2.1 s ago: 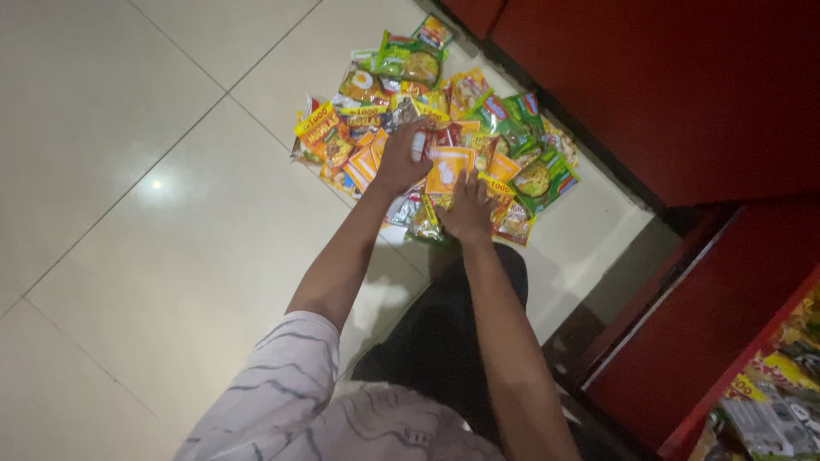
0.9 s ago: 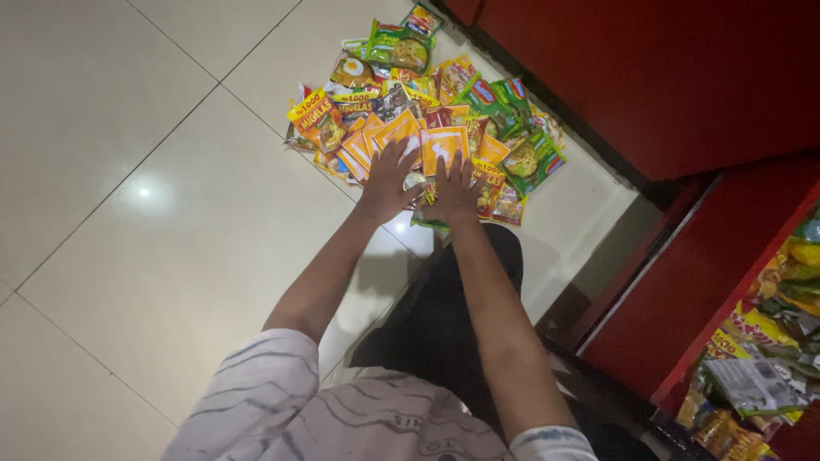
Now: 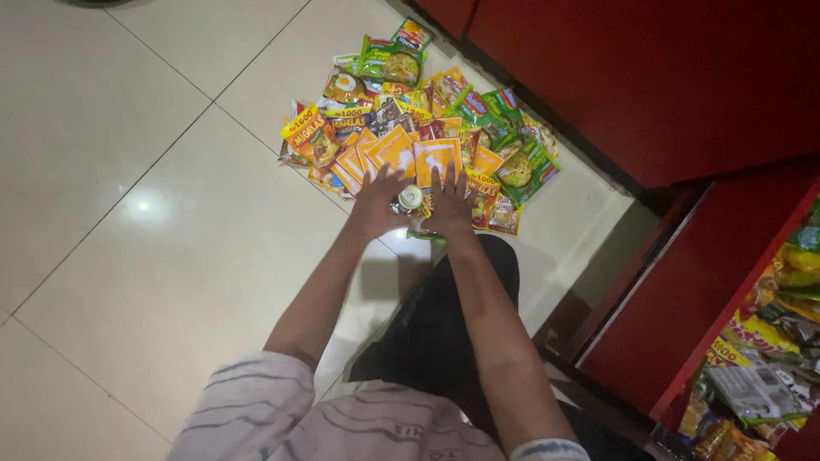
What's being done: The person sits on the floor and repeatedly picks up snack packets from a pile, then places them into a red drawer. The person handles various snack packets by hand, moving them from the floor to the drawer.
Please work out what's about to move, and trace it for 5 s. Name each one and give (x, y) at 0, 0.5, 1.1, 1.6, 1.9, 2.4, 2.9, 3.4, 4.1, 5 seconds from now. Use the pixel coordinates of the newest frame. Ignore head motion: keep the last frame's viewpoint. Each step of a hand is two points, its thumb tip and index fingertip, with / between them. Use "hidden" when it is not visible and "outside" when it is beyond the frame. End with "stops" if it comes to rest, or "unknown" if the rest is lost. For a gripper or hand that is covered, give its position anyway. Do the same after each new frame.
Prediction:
green sachet with silver back: (756, 393) (756, 393) (756, 393) (756, 393) (756, 393) (756, 393) (756, 393) (756, 393) (756, 393) (783, 381)
left hand: (414, 223)/(408, 177) (424, 191)/(422, 181) (416, 190)/(419, 166) (421, 179)/(410, 151) (419, 181)/(404, 150) (419, 181)/(404, 149) (427, 193)/(405, 149) (440, 195)/(416, 150) (625, 216)/(633, 141) (777, 381)/outside
right hand: (422, 229)/(437, 165) (425, 228)/(435, 167) (420, 224)/(433, 169) (422, 224)/(439, 172) (424, 223)/(443, 170) (427, 222)/(448, 171) (426, 221)/(449, 173) (431, 212)/(460, 170) (568, 248)/(668, 210) (796, 386)/outside

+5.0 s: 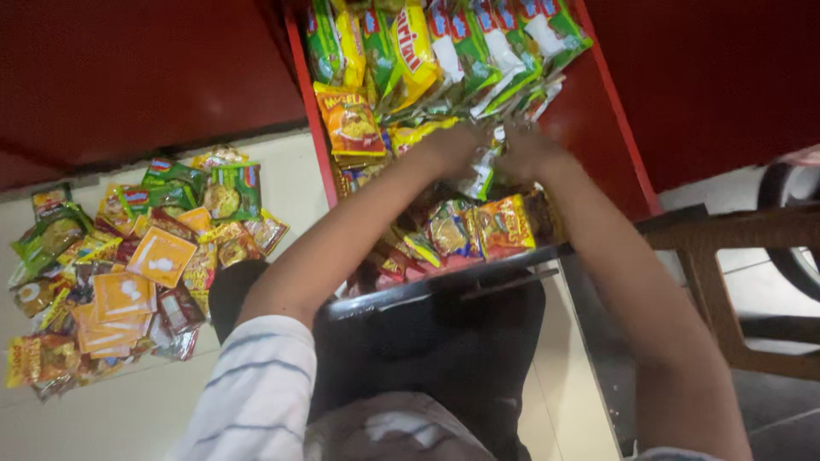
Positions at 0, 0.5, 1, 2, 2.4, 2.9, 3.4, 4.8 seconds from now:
green Indomie noodle packet: hidden hidden hidden (464, 130) (466, 137) (463, 137) (465, 136) (75, 324)
green sachet with silver back: (480, 169) (487, 164) (480, 169) (485, 171) (485, 171) (481, 170) (480, 170) (455, 200)
left hand: (471, 176)/(487, 141) (484, 191)/(489, 138) (462, 147)/(465, 130) (456, 136)/(463, 111) (460, 144)/(465, 135) (456, 143)/(460, 123) (457, 142)/(457, 117) (78, 325)/(43, 320)
right hand: (492, 161)/(504, 115) (499, 160)/(503, 124) (504, 153)/(509, 118) (504, 148)/(510, 114) (502, 148)/(509, 114) (497, 150)/(509, 119) (495, 151)/(508, 120) (149, 342)/(121, 292)

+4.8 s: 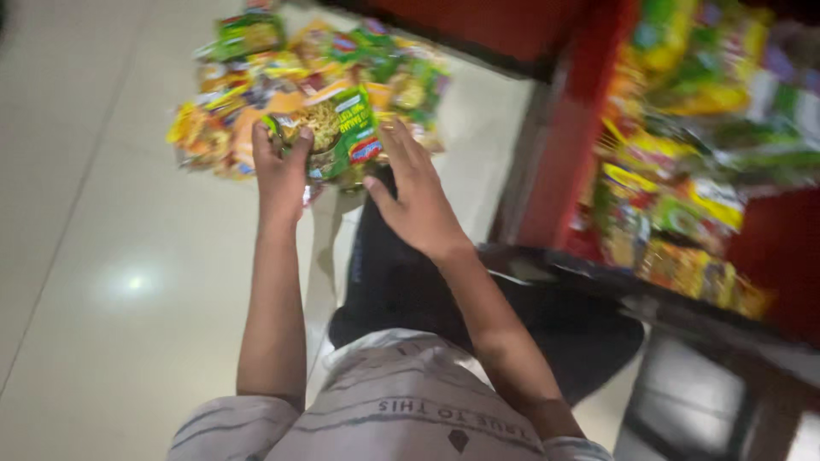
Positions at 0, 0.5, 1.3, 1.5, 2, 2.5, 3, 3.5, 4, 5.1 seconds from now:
green Indomie noodle packet: (328, 132) (277, 155) (293, 129) (278, 129) stops
yellow Sarimi noodle packet: (644, 152) (644, 152) (644, 152) (644, 152) (644, 152) (649, 158) (654, 163) (650, 161) (650, 170) (719, 132)
left hand: (308, 132)/(281, 110) (268, 165)/(251, 155) (321, 161)/(297, 121) (330, 166)/(298, 118) (421, 131)/(429, 74) (608, 151)/(661, 101) (630, 169)/(634, 152) (629, 157)/(631, 149) (631, 177)/(627, 162) (687, 162)/(709, 113)
right hand: (373, 185)/(384, 129) (349, 180)/(357, 143) (351, 178)/(361, 138) (346, 160)/(363, 123) (389, 195)/(405, 120) (610, 190)/(647, 133) (645, 203)/(664, 176) (640, 203)/(652, 188) (641, 202)/(654, 193) (721, 175)/(795, 107)

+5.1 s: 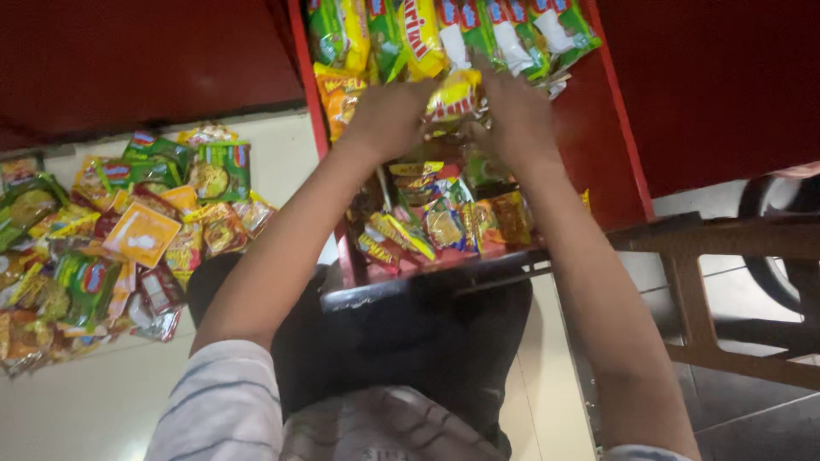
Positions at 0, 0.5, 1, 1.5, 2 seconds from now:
yellow Sarimi noodle packet: (452, 100) (151, 204) (122, 326) (151, 249) (160, 253)
left hand: (435, 141)/(427, 93) (172, 232)/(150, 218) (125, 337)/(113, 330) (153, 271)/(129, 258) (188, 264)/(150, 242)
right hand: (476, 133)/(480, 58) (244, 251)/(235, 176) (197, 296)/(181, 249) (211, 285)/(198, 241) (215, 281)/(202, 240)

